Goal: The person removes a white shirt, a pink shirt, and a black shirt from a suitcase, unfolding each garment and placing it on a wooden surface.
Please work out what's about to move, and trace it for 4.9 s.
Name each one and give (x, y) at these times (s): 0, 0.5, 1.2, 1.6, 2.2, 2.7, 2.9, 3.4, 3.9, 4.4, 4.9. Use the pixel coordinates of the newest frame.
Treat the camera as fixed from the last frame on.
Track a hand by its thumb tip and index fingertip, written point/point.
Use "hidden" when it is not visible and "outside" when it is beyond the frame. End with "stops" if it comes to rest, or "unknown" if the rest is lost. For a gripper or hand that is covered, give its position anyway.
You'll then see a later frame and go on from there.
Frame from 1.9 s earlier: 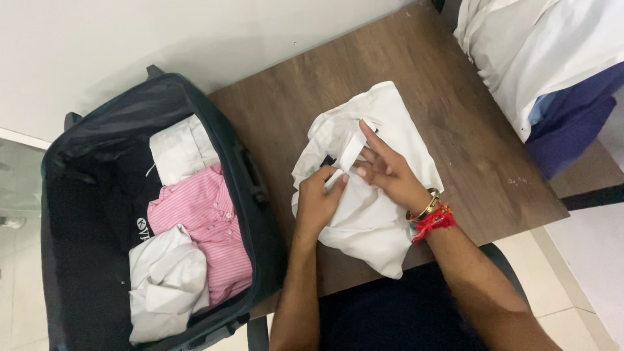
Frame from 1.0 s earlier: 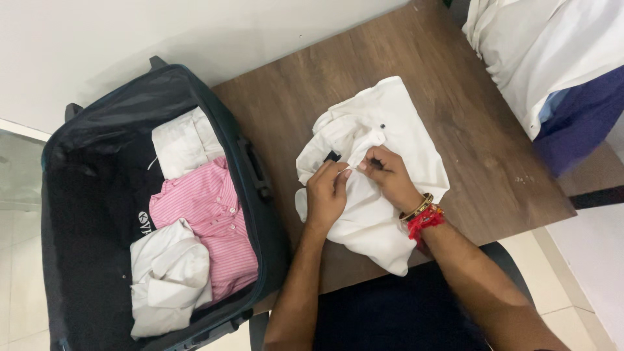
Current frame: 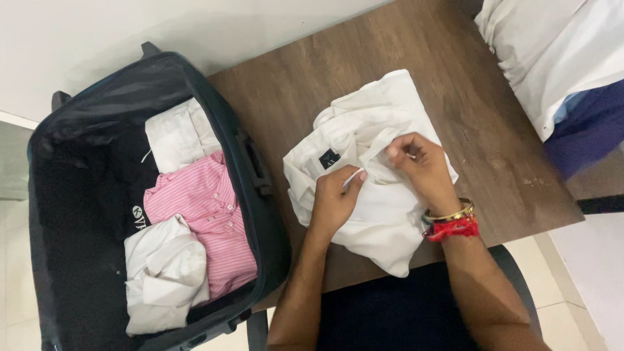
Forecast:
white shirt with dark buttons: (372, 175) (369, 173) (374, 174) (376, 170) (374, 166) (373, 165) (371, 168) (378, 177) (379, 176) (373, 175) (431, 183)
left hand: (364, 172)/(363, 172) (330, 170)/(330, 167) (380, 176)/(370, 177) (372, 175)/(368, 167) (380, 184)/(375, 170) (389, 191)/(364, 186) (384, 192)/(379, 187) (347, 186)/(345, 169) (393, 183)/(371, 164) (376, 185)/(370, 167) (435, 126)/(449, 118)
right hand: (389, 150)/(389, 147) (415, 142)/(411, 150) (399, 159)/(396, 139) (385, 177)/(385, 174) (388, 177)/(385, 178) (392, 176)/(390, 181) (395, 178)/(394, 183) (485, 129)/(475, 133) (429, 141)/(420, 140) (386, 182)/(385, 174) (482, 136)/(484, 131)

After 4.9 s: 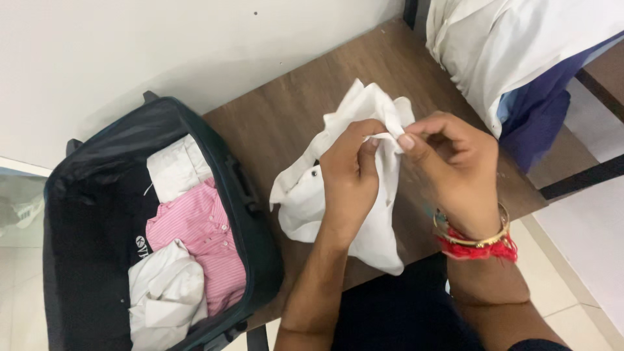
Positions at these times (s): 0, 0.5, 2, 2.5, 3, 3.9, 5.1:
white shirt with dark buttons: (375, 185) (358, 186) (361, 187) (353, 188) (353, 182) (357, 179) (360, 210)
left hand: (372, 139)/(379, 131) (360, 192)/(355, 183) (337, 199)/(345, 185) (317, 200)/(321, 183) (349, 199)/(350, 186) (364, 192)/(362, 190) (291, 178)/(282, 177)
right hand: (404, 142)/(407, 138) (366, 175)/(362, 171) (442, 126)/(453, 107) (357, 205)/(363, 197) (358, 194)/(364, 190) (370, 194)/(369, 193) (399, 158)/(403, 152)

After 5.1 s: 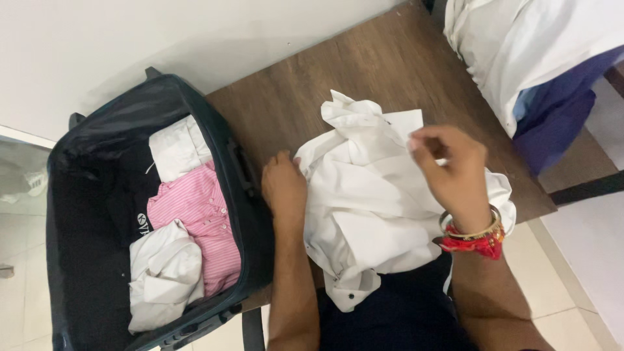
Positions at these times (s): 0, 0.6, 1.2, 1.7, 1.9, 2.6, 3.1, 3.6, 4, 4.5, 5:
white shirt with dark buttons: (369, 195) (352, 159) (350, 149) (376, 123) (379, 183) (520, 103) outside (620, 28) (487, 80) stops
left hand: (300, 160)/(290, 159) (319, 17)/(316, 20) (242, 1)/outside (240, 200)/(258, 184) (254, 163)/(267, 158) outside outside (612, 34)/outside (550, 76)/(558, 4) (266, 161)/(263, 104) (186, 227)/(181, 214)
right hand: (415, 144)/(419, 137) (338, 71)/(344, 55) (436, 103)/(448, 88) (471, 123)/(466, 115) (475, 103)/(473, 94) outside outside outside outside (316, 132)/(319, 109) (200, 188)/(197, 174)

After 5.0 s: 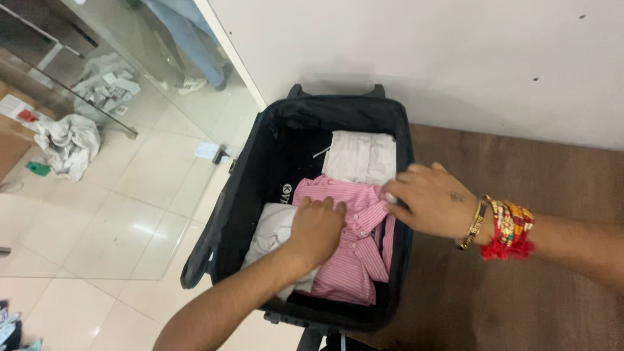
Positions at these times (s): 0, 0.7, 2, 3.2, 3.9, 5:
pink striped shirt: (349, 239) (335, 237) outside (586, 237) (569, 243) (574, 242)
left hand: (340, 226)/(339, 212) (336, 217)/(325, 218) outside (487, 211)/(483, 200) (490, 235)/(524, 203) (505, 238)/(493, 230)
right hand: (390, 213)/(389, 198) (365, 212)/(350, 195) outside (546, 235)/(582, 225) (490, 236)/(487, 237) (544, 229)/(530, 232)

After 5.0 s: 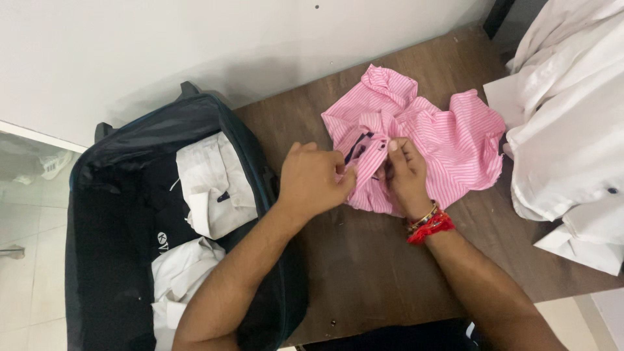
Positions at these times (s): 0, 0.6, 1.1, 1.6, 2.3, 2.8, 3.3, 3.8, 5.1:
pink striped shirt: (414, 144) (419, 140) (415, 143) (413, 139) (414, 139) (413, 139) (411, 144) (411, 146) (391, 210)
left hand: (354, 175)/(343, 173) (361, 176)/(351, 167) (359, 177)/(355, 170) (347, 171)/(351, 163) (339, 177)/(352, 169) (342, 177)/(355, 168) (356, 191)/(373, 183) (373, 193)/(366, 179) (322, 172)/(323, 152)
right hand: (391, 144)/(383, 153) (392, 156)/(392, 156) (359, 175)/(367, 169) (369, 166)/(364, 166) (370, 167)/(367, 171) (372, 162)/(369, 166) (376, 156)/(367, 165) (385, 152)/(382, 160) (432, 157)/(434, 144)

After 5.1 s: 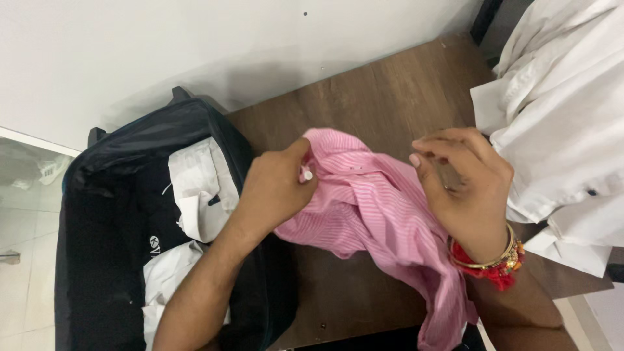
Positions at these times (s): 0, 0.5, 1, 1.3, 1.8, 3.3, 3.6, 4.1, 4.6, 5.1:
pink striped shirt: (380, 210) (387, 231) (378, 225) (377, 226) (380, 223) (381, 220) (380, 226) (374, 225) stops
left hand: (313, 172)/(313, 153) (348, 192)/(339, 182) (345, 176)/(350, 163) (345, 181)/(356, 166) (343, 190)/(336, 169) (348, 197)/(353, 187) (376, 205)/(364, 183) (363, 195)/(354, 185) (356, 186)/(359, 182) (345, 205)/(375, 197)
right hand: (419, 157)/(420, 143) (356, 189)/(359, 182) (369, 170)/(368, 174) (371, 169)/(370, 173) (384, 153)/(384, 156) (396, 152)/(394, 154) (376, 161)/(372, 162) (361, 197)/(370, 195) (379, 176)/(379, 181) (378, 168)/(377, 174)

